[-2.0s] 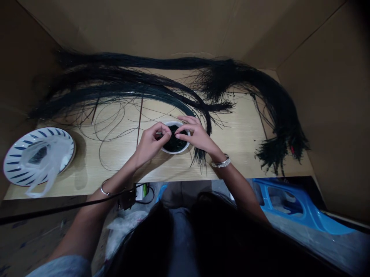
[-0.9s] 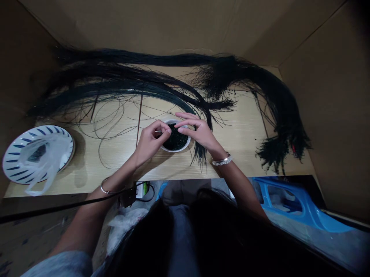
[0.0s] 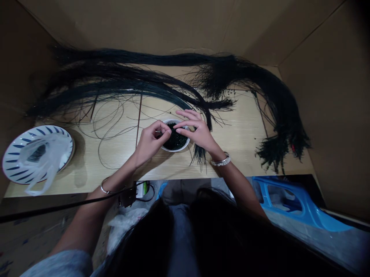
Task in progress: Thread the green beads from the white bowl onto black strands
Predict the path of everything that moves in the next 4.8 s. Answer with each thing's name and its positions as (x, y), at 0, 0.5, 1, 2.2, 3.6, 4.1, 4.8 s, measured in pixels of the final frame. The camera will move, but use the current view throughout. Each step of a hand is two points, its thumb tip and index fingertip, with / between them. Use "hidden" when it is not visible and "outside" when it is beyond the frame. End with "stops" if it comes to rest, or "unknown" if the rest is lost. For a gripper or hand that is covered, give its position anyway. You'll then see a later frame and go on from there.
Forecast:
tiny green bead: hidden hidden hidden hidden hidden (178, 136) (178, 128)
right hand: (175, 131)/(174, 128) (176, 130)/(173, 129) (176, 132)/(174, 130) (175, 131)/(175, 131) (180, 121)/(176, 130) (178, 139)/(178, 137) (177, 129)/(177, 128)

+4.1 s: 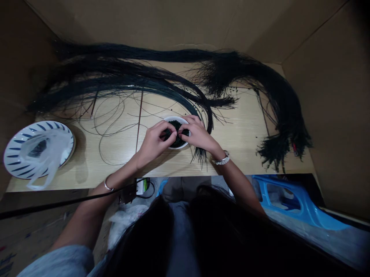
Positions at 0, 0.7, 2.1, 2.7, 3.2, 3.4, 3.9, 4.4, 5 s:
tiny green bead: (179, 134) (179, 125) stops
right hand: (179, 136)/(178, 135) (178, 126)/(178, 125) (178, 127)/(181, 125) (178, 127)/(181, 126) (179, 127)/(181, 125) (179, 127)/(181, 122) (178, 129)/(177, 124) stops

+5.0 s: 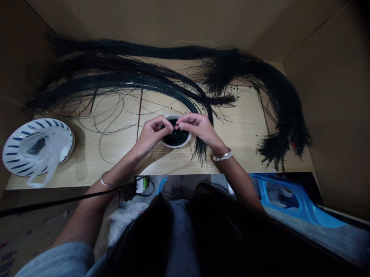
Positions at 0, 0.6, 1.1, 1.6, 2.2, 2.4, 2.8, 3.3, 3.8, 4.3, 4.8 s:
left hand: (175, 127)/(171, 130) (175, 128)/(172, 130) (175, 128)/(171, 131) (177, 129)/(172, 130) (170, 129)/(175, 125) (169, 119)/(175, 127) (174, 127)/(173, 130) (172, 128)/(171, 129) stops
right hand: (178, 125)/(176, 124) (178, 125)/(177, 124) (178, 125)/(175, 126) (175, 125)/(175, 126) (177, 124)/(177, 127) (177, 123)/(177, 127) (176, 123)/(176, 127) (181, 132)/(177, 129) (179, 127)/(178, 127) (178, 123)/(179, 122) (178, 123)/(178, 123)

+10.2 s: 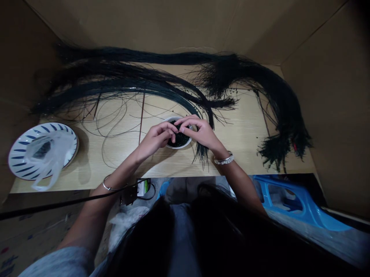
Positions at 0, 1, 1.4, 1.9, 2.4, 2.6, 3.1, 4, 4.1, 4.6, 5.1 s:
tiny green bead: hidden hidden (178, 134) (179, 126) stops
right hand: (179, 129)/(180, 132) (180, 137)/(178, 136) (179, 136)/(177, 136) (180, 127)/(180, 126) stops

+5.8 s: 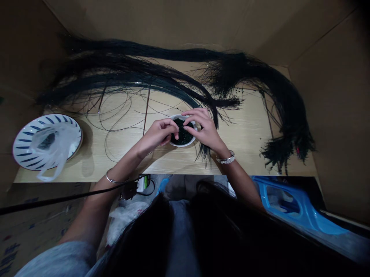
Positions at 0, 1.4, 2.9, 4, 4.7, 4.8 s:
right hand: (185, 126)/(184, 126) (183, 126)/(184, 129) (183, 134)/(182, 131) (185, 126)/(184, 125) (189, 124)/(184, 122) (188, 124)/(184, 123)

